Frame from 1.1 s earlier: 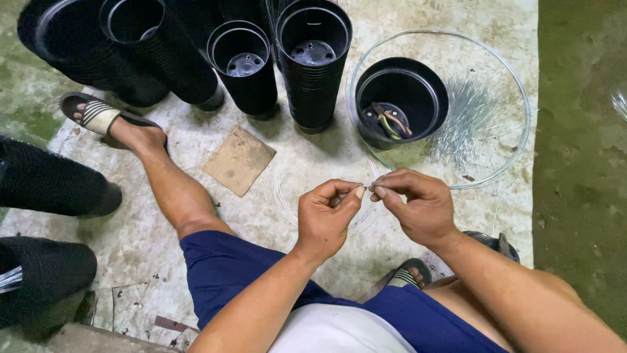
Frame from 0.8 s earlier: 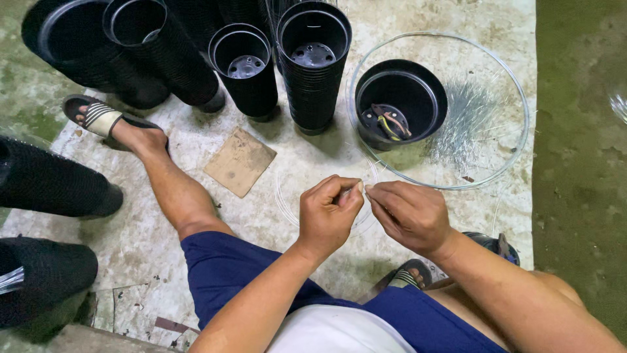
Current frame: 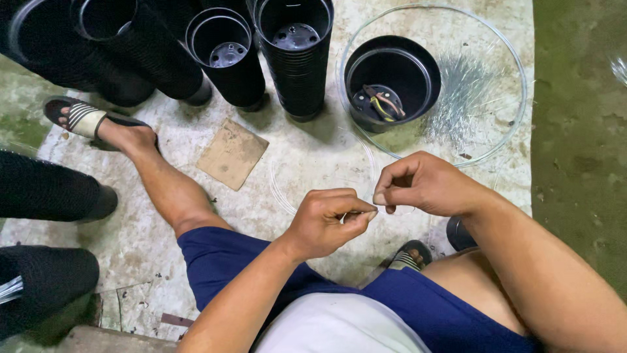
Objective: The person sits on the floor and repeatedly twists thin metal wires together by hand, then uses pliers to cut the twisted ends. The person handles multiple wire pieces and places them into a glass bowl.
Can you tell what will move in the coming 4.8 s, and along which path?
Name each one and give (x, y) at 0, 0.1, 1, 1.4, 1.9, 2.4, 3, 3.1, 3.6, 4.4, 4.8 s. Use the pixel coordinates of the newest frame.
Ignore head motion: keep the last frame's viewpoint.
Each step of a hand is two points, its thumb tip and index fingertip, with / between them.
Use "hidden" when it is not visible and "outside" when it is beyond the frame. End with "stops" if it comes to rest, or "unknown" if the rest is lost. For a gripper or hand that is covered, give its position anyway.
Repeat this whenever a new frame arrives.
bunch of thin metal wires: (373, 208) (376, 210) (357, 179) (364, 192) (372, 214) (353, 182) (356, 186) (357, 187) (362, 203) (356, 198) (353, 194)
left hand: (367, 218)/(371, 213) (369, 221)/(373, 218) (351, 184)/(352, 178) (360, 201)/(361, 194) (364, 221)/(367, 219) (346, 185)/(346, 178) (351, 194)/(350, 184) (350, 193)/(350, 184) (357, 211)/(359, 208) (351, 205)/(352, 196) (345, 203)/(350, 190)
right hand: (380, 202)/(380, 205) (382, 207)/(385, 209) (368, 190)/(368, 184) (377, 192)/(372, 183) (378, 208)/(376, 212) (364, 190)/(358, 187) (370, 196)/(368, 186) (369, 196)/(372, 190) (373, 202)/(373, 194) (365, 199)/(361, 205) (365, 197)/(360, 204)

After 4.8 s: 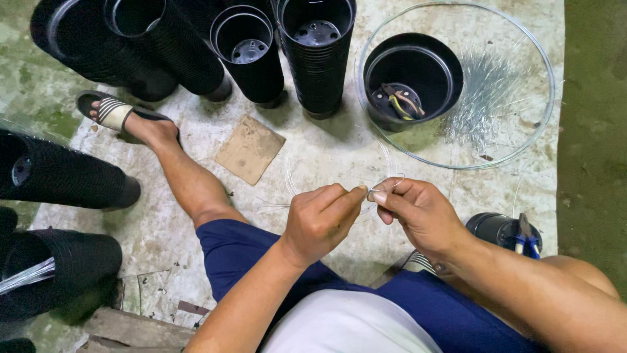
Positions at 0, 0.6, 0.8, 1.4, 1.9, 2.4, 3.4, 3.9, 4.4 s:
bunch of thin metal wires: (367, 193) (365, 199) (366, 201) (372, 208) (374, 213) (365, 204) (364, 214) (363, 209) (369, 186)
left hand: (359, 202)/(364, 188) (356, 203)/(360, 195) (362, 207)/(362, 200) (366, 213)/(368, 209) (364, 220)/(369, 216) (357, 210)/(359, 204) (356, 221)/(355, 218) (358, 216)/(364, 203) (377, 204)/(374, 192)
right hand: (379, 197)/(374, 203) (391, 208)/(392, 180) (376, 207)/(378, 194) (382, 213)/(381, 210) (376, 208)/(380, 218) (376, 214)/(373, 198) (374, 222)/(374, 213) (385, 207)/(387, 213) (383, 192)/(382, 195)

